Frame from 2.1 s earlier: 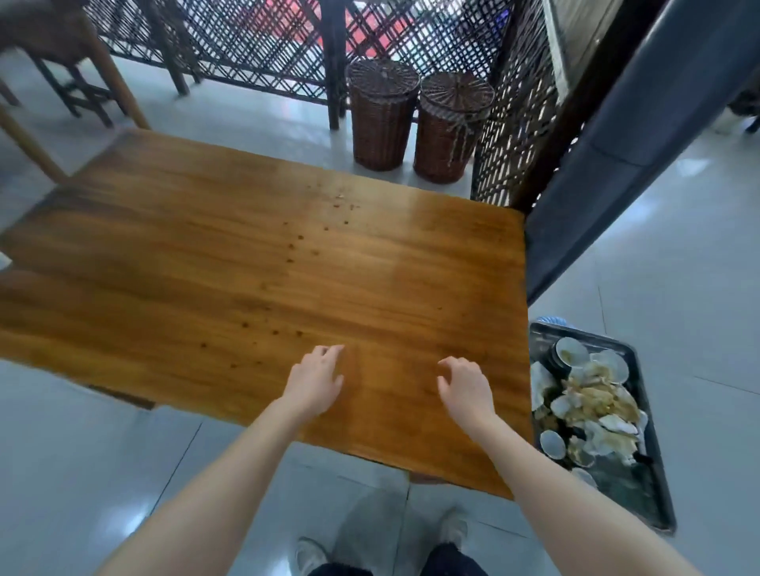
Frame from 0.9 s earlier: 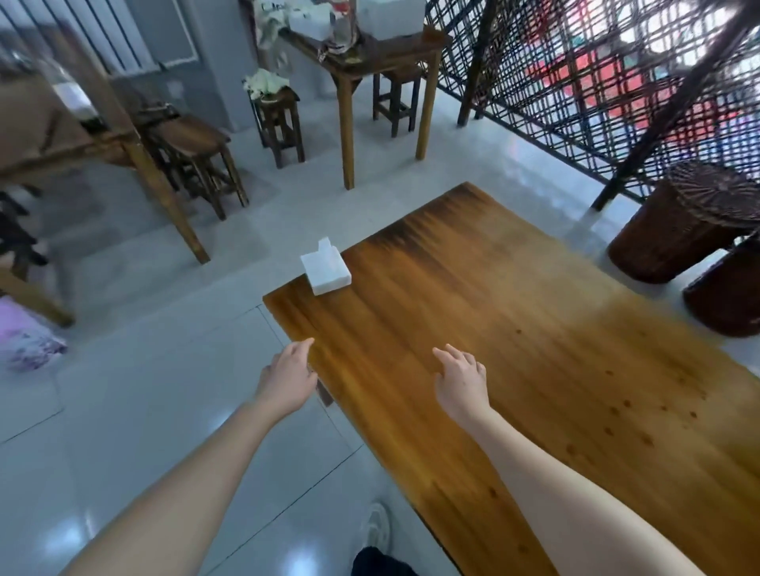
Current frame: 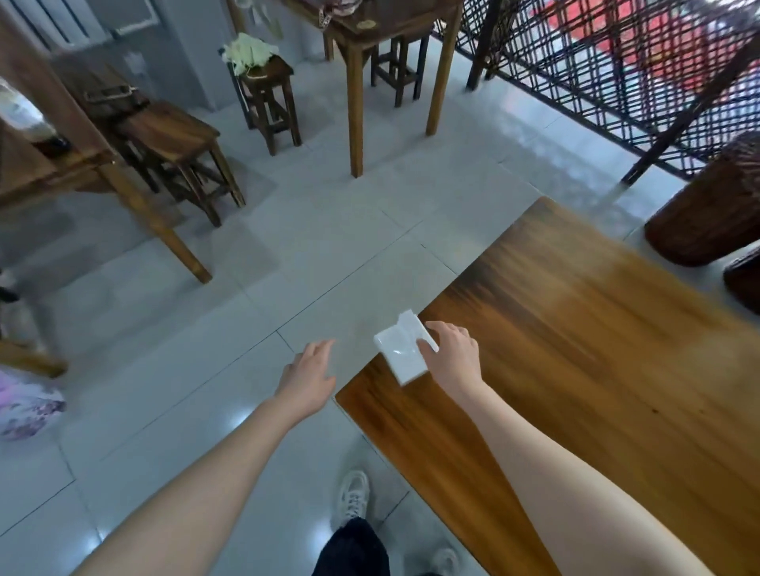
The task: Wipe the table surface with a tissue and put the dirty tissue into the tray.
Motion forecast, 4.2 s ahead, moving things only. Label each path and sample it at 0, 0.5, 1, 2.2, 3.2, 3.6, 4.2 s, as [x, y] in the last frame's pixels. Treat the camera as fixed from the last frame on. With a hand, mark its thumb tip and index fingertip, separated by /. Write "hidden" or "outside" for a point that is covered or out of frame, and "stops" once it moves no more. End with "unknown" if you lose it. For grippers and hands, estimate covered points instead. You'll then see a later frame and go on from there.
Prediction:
white tissue sheet: [404, 331] [407, 323] [404, 329] [443, 342] [562, 437] [546, 442] [553, 442]
left hand: [331, 373]/[330, 337] [350, 357]/[349, 319] [394, 385]/[379, 316] [423, 393]/[403, 337] [482, 410]/[488, 347] [496, 425]/[506, 366] [516, 427]/[520, 372]
right hand: [420, 336]/[426, 322] [422, 321]/[420, 326] [415, 329]/[414, 331] [470, 344]/[468, 332] [601, 448]/[604, 431] [564, 452]/[568, 433] [552, 451]/[549, 428]

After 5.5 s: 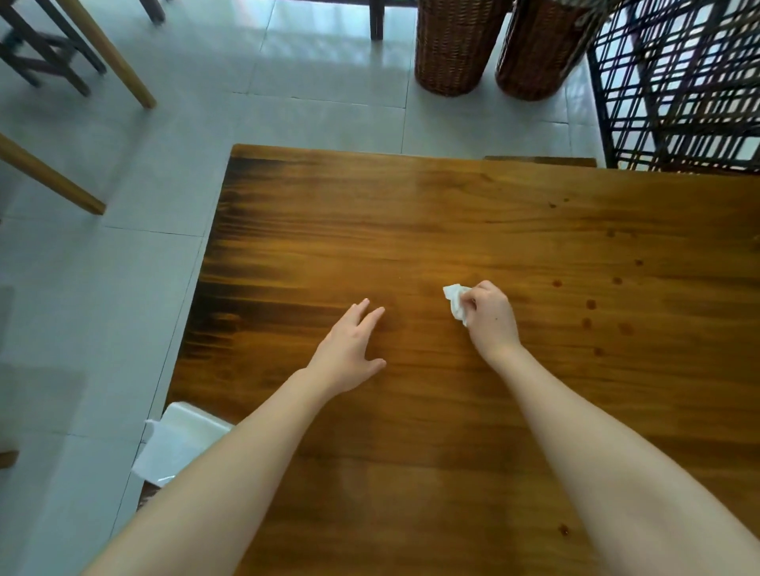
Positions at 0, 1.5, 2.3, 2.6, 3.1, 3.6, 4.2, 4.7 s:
white tissue sheet: [457, 300] [522, 283] [515, 375] [493, 431] [503, 506] [595, 538] [575, 555] [667, 539]
left hand: [386, 357]/[382, 301] [412, 352]/[420, 293] [415, 353]/[422, 294] [433, 418]/[440, 357] [442, 476]/[439, 412] [467, 513]/[459, 446] [507, 525]/[491, 461] [516, 519]/[497, 455]
right hand: [471, 298]/[463, 302] [532, 283]/[524, 281] [522, 375]/[513, 367] [496, 436]/[490, 422] [514, 518]/[499, 502] [613, 552]/[595, 538] [580, 575]/[565, 550] [697, 552]/[671, 540]

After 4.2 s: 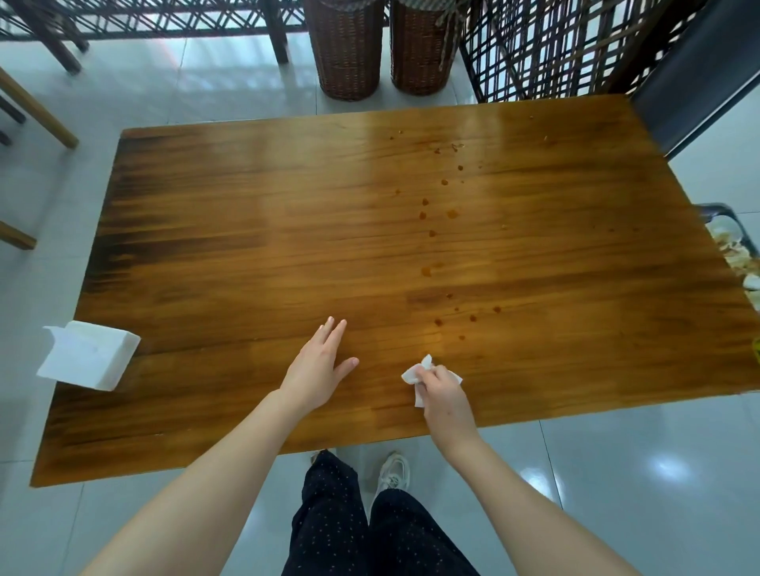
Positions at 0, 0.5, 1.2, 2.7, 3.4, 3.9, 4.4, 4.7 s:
white tissue sheet: [422, 376] [493, 354] [423, 348] [392, 343] [431, 309] [452, 286] [464, 263] [399, 279]
left hand: [356, 355]/[341, 313] [362, 349]/[347, 310] [351, 324]/[340, 289] [340, 346]/[342, 282] stops
right hand: [426, 389]/[414, 376] [511, 353]/[498, 355] [434, 370]/[418, 351] [396, 353]/[387, 338] [436, 314]/[427, 306] [459, 285]/[451, 290] [471, 263]/[464, 269] [409, 287]/[398, 279]

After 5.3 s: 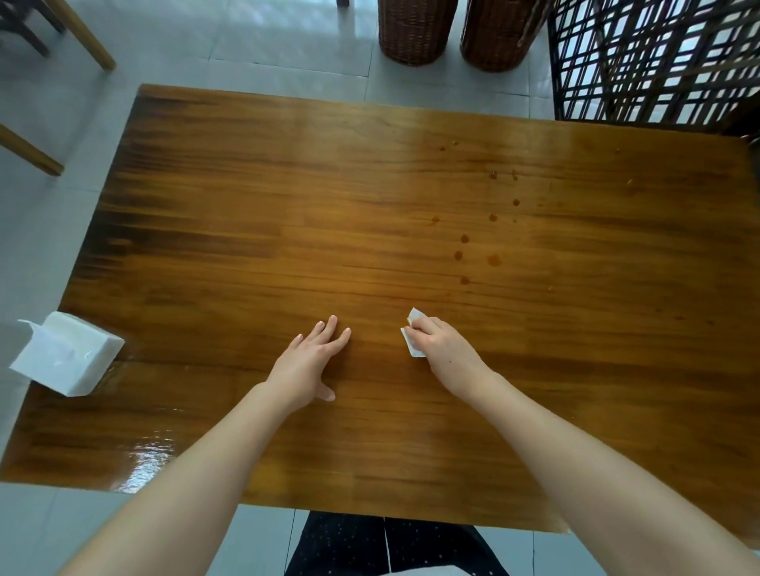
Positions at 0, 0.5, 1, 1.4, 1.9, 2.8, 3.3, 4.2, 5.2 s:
white tissue sheet: [413, 333] [418, 335] [416, 301] [500, 269] [452, 268] [467, 229] [429, 220] [463, 209] [525, 216]
left hand: [331, 393]/[349, 321] [343, 373]/[351, 312] [372, 329]/[374, 265] [380, 303]/[381, 233] [384, 264]/[391, 204] stops
right hand: [427, 355]/[406, 327] [436, 343]/[420, 341] [431, 308]/[420, 309] [507, 271]/[501, 269] [463, 278]/[452, 274] [469, 234]/[463, 231] [435, 224]/[427, 217] [473, 213]/[463, 212] [531, 219]/[523, 218]

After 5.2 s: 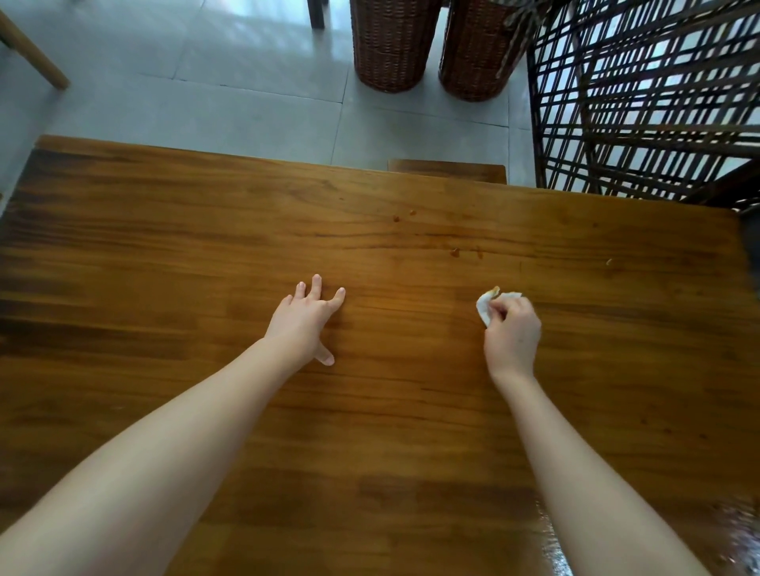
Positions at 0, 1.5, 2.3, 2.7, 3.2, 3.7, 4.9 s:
white tissue sheet: [490, 303] [468, 244] [462, 213] [414, 219] [496, 224] [367, 226] [459, 367]
left hand: [327, 359]/[340, 283] [328, 359]/[341, 282] [329, 357]/[342, 282] [330, 358]/[341, 282] [342, 337]/[359, 263] [340, 337]/[358, 264] [351, 430]/[352, 367]
right hand: [497, 308]/[488, 305] [476, 249]/[470, 247] [466, 212]/[463, 207] [423, 225]/[410, 220] [500, 227]/[499, 219] [380, 235]/[370, 234] [465, 379]/[455, 372]

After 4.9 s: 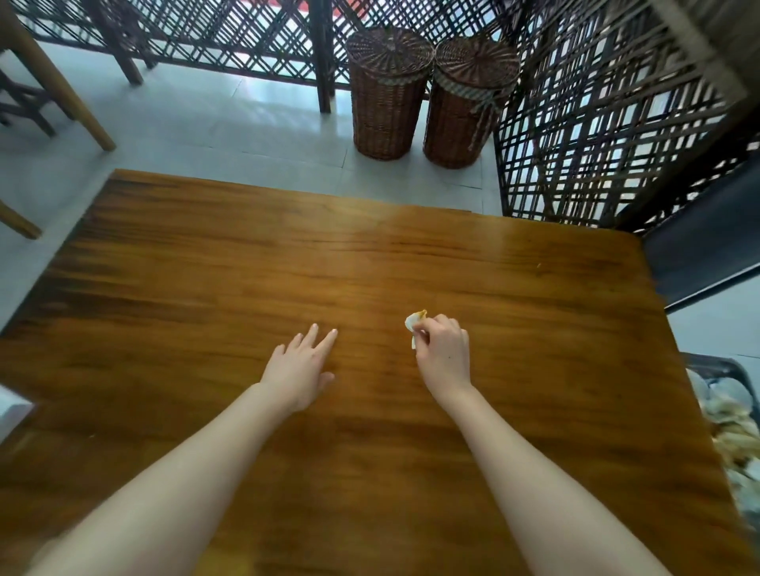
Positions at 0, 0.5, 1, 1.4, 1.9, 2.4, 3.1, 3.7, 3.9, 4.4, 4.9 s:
white tissue sheet: [416, 323] [454, 420] [574, 473] [742, 505] outside outside hidden hidden hidden hidden hidden
left hand: [332, 368]/[336, 322] [312, 460]/[319, 401] [407, 501]/[410, 437] [584, 511]/[578, 450] [708, 493]/[697, 437] outside/[756, 436] [638, 480]/[622, 421] [381, 544]/[358, 478] outside/[215, 510] outside outside
right hand: [419, 331]/[413, 328] [461, 432]/[454, 420] [584, 489]/[581, 470] outside/[748, 501] outside outside outside [545, 477]/[529, 466] [430, 488]/[414, 482] [148, 522]/[139, 523] outside

